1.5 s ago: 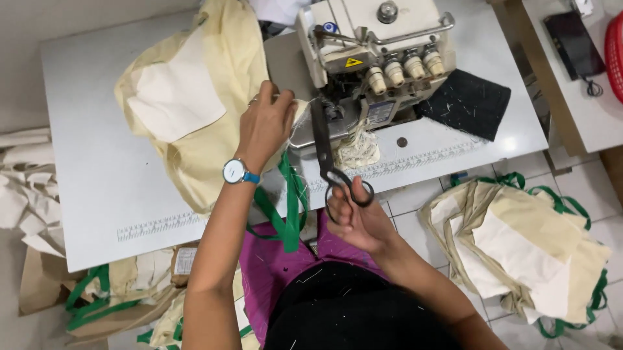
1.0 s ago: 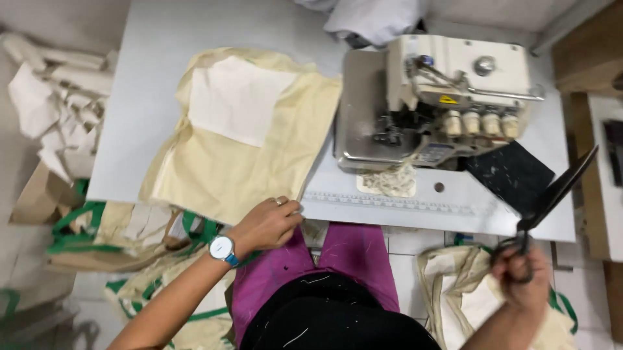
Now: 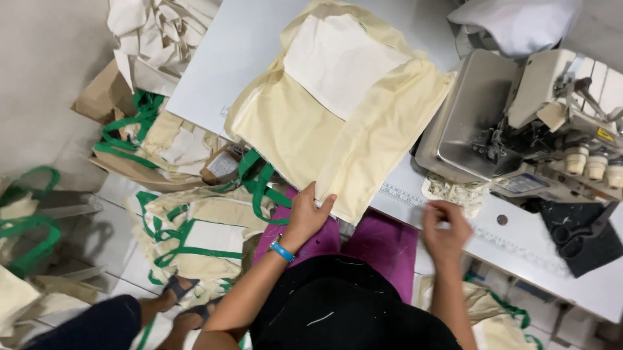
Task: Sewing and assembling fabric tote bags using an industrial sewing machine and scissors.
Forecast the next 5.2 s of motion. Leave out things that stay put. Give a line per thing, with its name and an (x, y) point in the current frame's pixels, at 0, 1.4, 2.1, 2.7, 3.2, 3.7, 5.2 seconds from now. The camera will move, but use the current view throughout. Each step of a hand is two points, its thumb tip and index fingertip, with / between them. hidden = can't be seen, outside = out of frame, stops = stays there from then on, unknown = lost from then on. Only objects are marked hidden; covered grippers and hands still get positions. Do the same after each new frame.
cream tote bag with white pocket and green handles: (336, 112) (333, 116) (345, 102) (329, 108) (332, 108) (345, 106) (386, 170)
left hand: (335, 194)/(323, 187) (332, 193)/(327, 190) (338, 173)/(336, 159) (335, 169)/(329, 162) (337, 168)/(330, 161) (337, 186)/(328, 176) (481, 158)/(494, 150)
right hand: (432, 205)/(431, 202) (386, 190)/(386, 190) (380, 176)/(386, 182) (383, 177)/(390, 184) (383, 175)/(389, 182) (374, 177)/(368, 167) (408, 232)/(404, 232)

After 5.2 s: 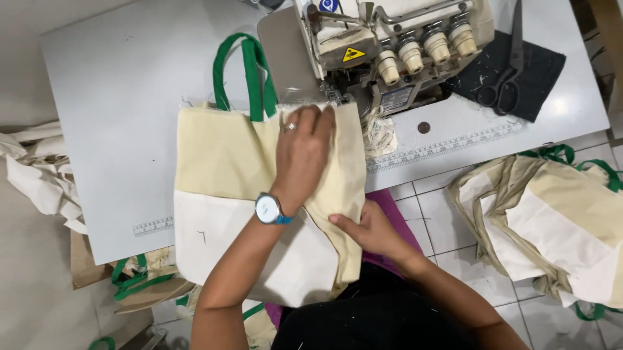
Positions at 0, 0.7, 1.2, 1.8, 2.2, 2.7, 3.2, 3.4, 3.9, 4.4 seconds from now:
cream tote bag with white pocket and green handles: (268, 194) (275, 192) (273, 186) (270, 171) (270, 173) (281, 168) (264, 164) (273, 167) (269, 156) (258, 139)
left hand: (330, 123)/(332, 109) (343, 120)/(335, 110) (332, 130)/(329, 103) (312, 95)/(310, 66) (277, 110)/(270, 93) (206, 179)/(189, 179) (280, 146)/(274, 127) (347, 154)/(342, 130) (344, 141)/(333, 117) (331, 122)/(320, 97)
right hand: (340, 219)/(340, 219) (348, 199)/(350, 196) (346, 187)/(349, 190) (351, 161)/(351, 155) (353, 177)/(355, 174) (343, 200)/(351, 202) (338, 205)/(341, 207) (356, 203)/(359, 211) (358, 186)/(363, 197) (348, 164)/(347, 162)

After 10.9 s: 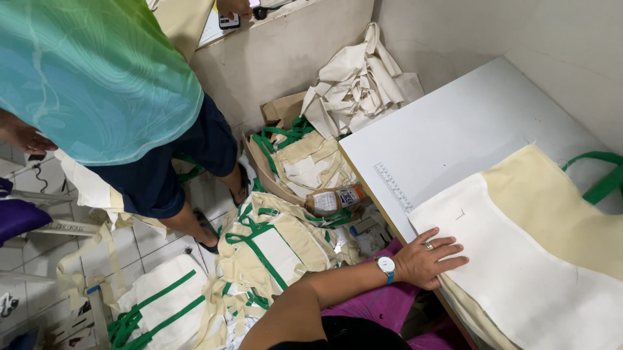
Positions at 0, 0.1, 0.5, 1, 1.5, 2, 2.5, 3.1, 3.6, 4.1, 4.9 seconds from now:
cream tote bag with white pocket and green handles: (540, 238) (541, 241) (550, 262) (611, 292) (619, 285) (606, 269) (603, 273) (601, 262) (601, 253) (617, 246) (578, 248)
left hand: (440, 275)/(467, 258) (439, 274)/(467, 258) (446, 286)/(474, 267) outside outside outside outside outside outside outside outside

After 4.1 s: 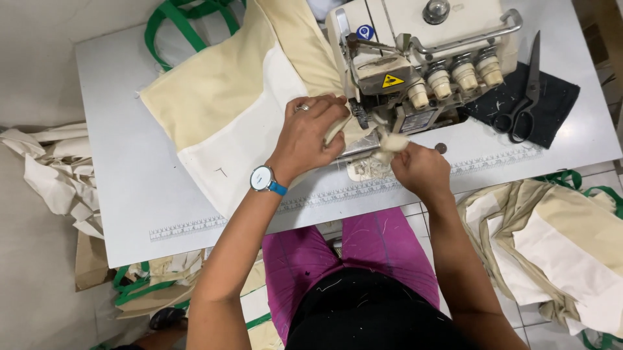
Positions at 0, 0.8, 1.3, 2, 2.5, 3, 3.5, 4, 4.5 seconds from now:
cream tote bag with white pocket and green handles: (255, 99) (246, 134) (247, 133) (257, 171) (272, 207) (298, 204) (301, 206) (305, 206) (307, 197)
cream fabric offcut strip: (391, 144) (393, 148) (411, 158) stops
left hand: (344, 136)/(349, 115) (323, 116)/(319, 104) (309, 132)/(304, 110) (332, 142)/(326, 130) (344, 141)/(338, 120) (363, 141)/(361, 126) (356, 149)/(366, 136) (333, 158)/(348, 148) (328, 142)/(344, 123)
right hand: (400, 156)/(405, 163) (363, 161)/(376, 160) (316, 190)/(324, 173) (324, 205)/(314, 214) (351, 213)/(334, 210) (392, 204)/(378, 203) (381, 187)/(377, 194) (380, 190)/(382, 197) (386, 168)/(385, 173)

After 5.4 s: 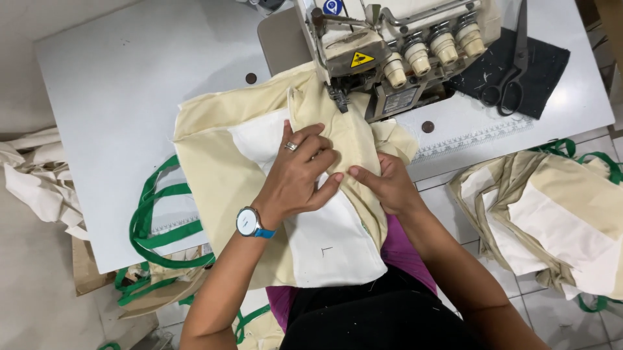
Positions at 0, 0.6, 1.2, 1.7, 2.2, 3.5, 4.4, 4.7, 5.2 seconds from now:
cream tote bag with white pocket and green handles: (282, 175) (277, 157) (266, 139) (266, 130) (260, 124) (251, 107) (232, 92) (223, 79) (221, 142)
cream fabric offcut strip: hidden hidden hidden hidden hidden hidden (362, 110) (366, 112) (379, 133)
left hand: (344, 174)/(335, 162) (330, 143)/(322, 135) (316, 97)/(311, 97) (370, 205)/(369, 193) (361, 187)/(349, 162) (327, 176)/(347, 160) (314, 135)/(328, 120) (308, 111)/(317, 93) (289, 121)/(295, 98)
right hand: (342, 162)/(347, 164) (342, 151)/(351, 144) (352, 145)/(363, 133) (356, 180)/(358, 176) (348, 155)/(353, 155) (351, 150)/(357, 153) (362, 120)/(358, 142) (377, 123)/(372, 139) (368, 152)/(368, 141)

